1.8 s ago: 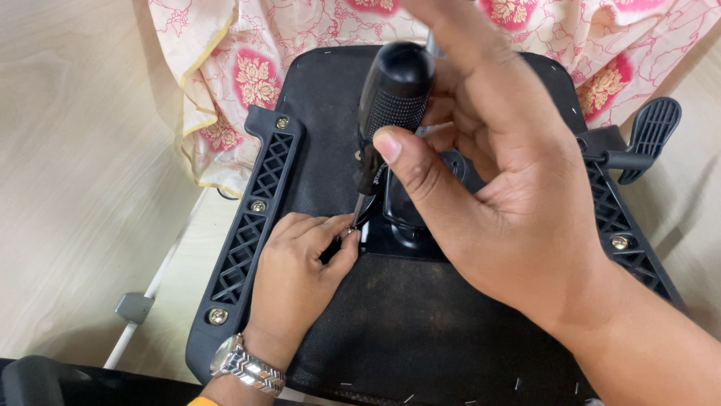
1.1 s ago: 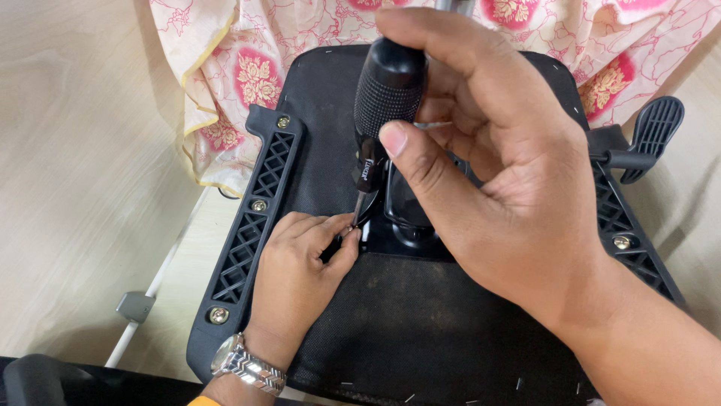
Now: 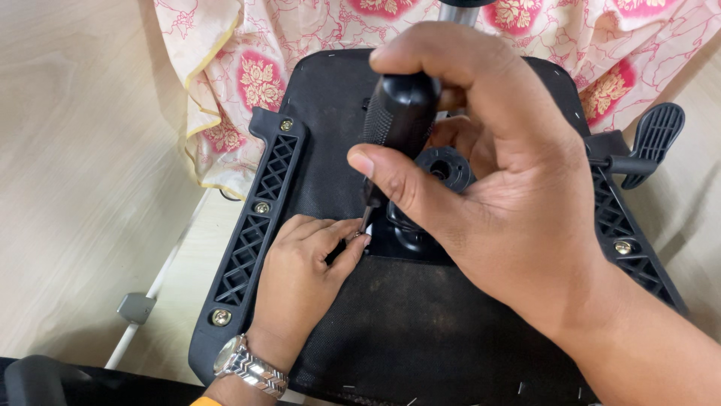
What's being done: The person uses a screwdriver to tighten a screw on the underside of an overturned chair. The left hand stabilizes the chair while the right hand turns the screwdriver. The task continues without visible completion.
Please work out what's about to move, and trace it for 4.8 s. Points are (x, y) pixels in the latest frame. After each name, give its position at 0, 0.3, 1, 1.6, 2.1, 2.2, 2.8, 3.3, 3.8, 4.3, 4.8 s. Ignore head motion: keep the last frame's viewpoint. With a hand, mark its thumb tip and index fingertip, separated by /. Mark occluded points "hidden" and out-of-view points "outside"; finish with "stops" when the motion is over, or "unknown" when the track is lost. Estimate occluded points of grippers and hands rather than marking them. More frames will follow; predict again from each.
black-handled screwdriver: (392, 138) (393, 140) (388, 141) (395, 133) (391, 145) (387, 142) (384, 132) (377, 139) (397, 136) (401, 135) (412, 132)
right hand: (362, 170)/(389, 66) (353, 175)/(393, 67) (358, 183)/(389, 69) (366, 168)/(384, 62) (383, 173)/(380, 56) (377, 174)/(377, 60) (378, 170)/(384, 54) (373, 174)/(388, 48) (379, 154)/(390, 52) (370, 170)/(413, 67) (372, 165)/(423, 51)

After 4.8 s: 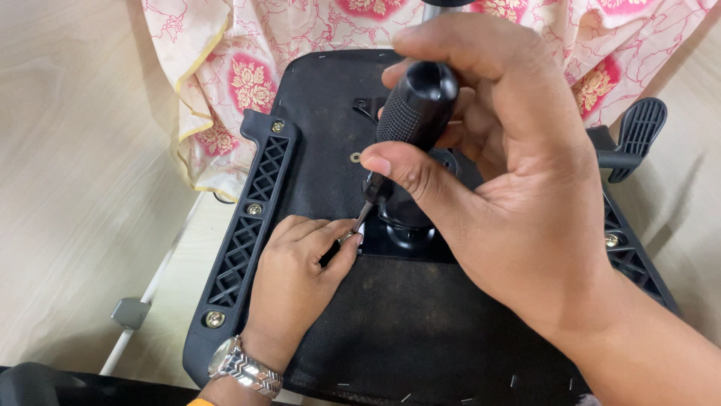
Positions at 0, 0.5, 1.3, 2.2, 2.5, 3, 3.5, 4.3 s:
black-handled screwdriver: (404, 131) (385, 145) (376, 146) (383, 139) (391, 142) (391, 136) (392, 132) (388, 129)
right hand: (366, 165)/(415, 51) (367, 180)/(392, 68) (359, 189)/(364, 73) (365, 171)/(374, 63) (357, 175)/(381, 73) (379, 162)/(383, 53) (390, 164)/(405, 37) (377, 163)/(407, 41)

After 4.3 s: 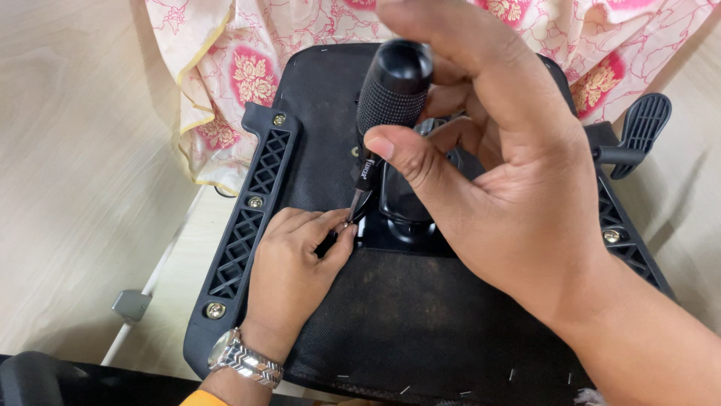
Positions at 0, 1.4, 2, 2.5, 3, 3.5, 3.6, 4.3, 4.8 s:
black-handled screwdriver: (384, 117) (387, 126) (402, 132) (411, 157) (450, 167) (456, 185) (458, 181) (460, 168) (463, 170)
left hand: (350, 230)/(343, 214) (353, 230)/(343, 217) (356, 235)/(351, 220) (357, 238)/(352, 220) (359, 241)/(357, 224) (354, 239)/(354, 225) (355, 240)/(354, 226) (355, 241)/(351, 231) (354, 242)/(351, 233)
right hand: (374, 152)/(405, 29) (373, 149)/(387, 48) (367, 162)/(394, 53) (395, 193)/(402, 98) (426, 190)/(447, 109) (422, 220)/(451, 143) (421, 209)/(453, 136) (473, 191)/(464, 97) (477, 198)/(465, 118)

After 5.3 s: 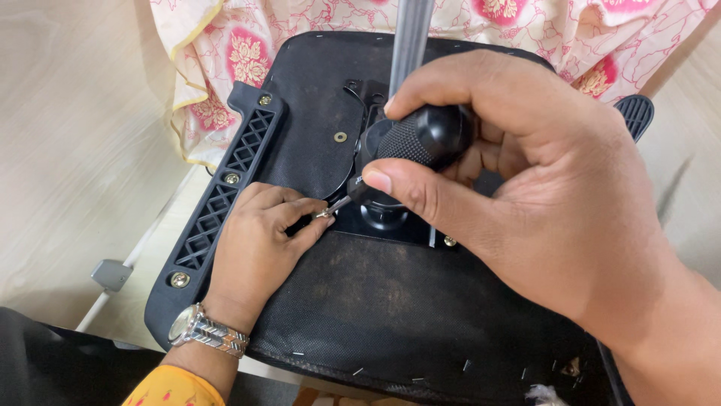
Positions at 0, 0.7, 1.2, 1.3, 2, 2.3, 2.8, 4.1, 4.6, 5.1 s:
black-handled screwdriver: (403, 149) (408, 142) (401, 129) (400, 130) (387, 124) (379, 119) (339, 107) (283, 134) (256, 129) (296, 109)
right hand: (380, 183)/(400, 112) (396, 160)/(399, 103) (385, 154)/(423, 59) (381, 153)/(418, 64) (373, 155)/(403, 46) (371, 149)/(391, 53) (333, 136)/(344, 34) (267, 174)/(282, 69) (245, 146)/(261, 12) (297, 120)/(286, 2)

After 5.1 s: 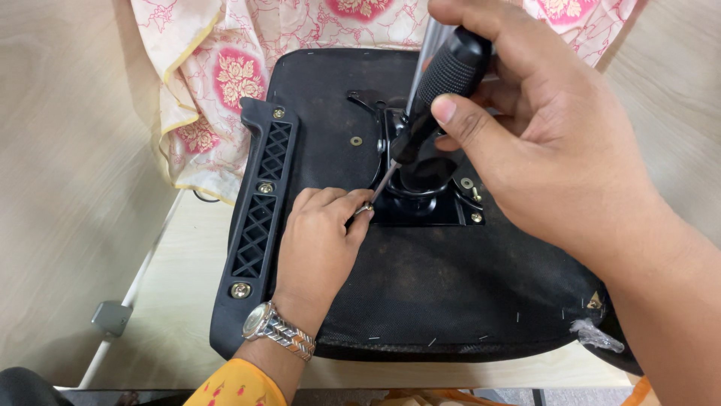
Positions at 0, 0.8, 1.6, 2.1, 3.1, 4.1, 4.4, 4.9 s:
black-handled screwdriver: (434, 99) (437, 89) (415, 99) (424, 94) (438, 92) (454, 114) (449, 117) (449, 125)
right hand: (438, 108)/(436, 10) (426, 81)/outside (415, 128)/(419, 17) (420, 105)/(437, 13) (419, 109)/(444, 20) (428, 111)/(473, 65) (416, 123)/(456, 62) (413, 151)/(442, 97)

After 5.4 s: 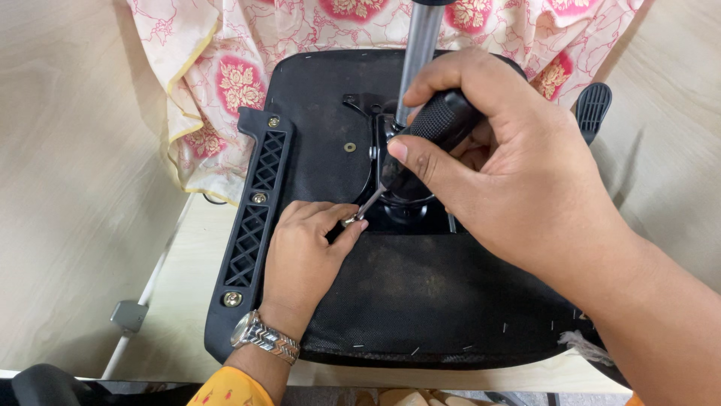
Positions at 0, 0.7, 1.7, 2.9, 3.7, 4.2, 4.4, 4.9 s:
black-handled screwdriver: (425, 139) (424, 139) (424, 132) (427, 130) (422, 113) (420, 101) (420, 104) (411, 104)
right hand: (397, 156)/(414, 100) (408, 165)/(410, 104) (406, 156)/(415, 61) (414, 152)/(410, 93) (395, 122)/(435, 42) (403, 120)/(425, 28) (405, 124)/(437, 40) (417, 123)/(430, 41)

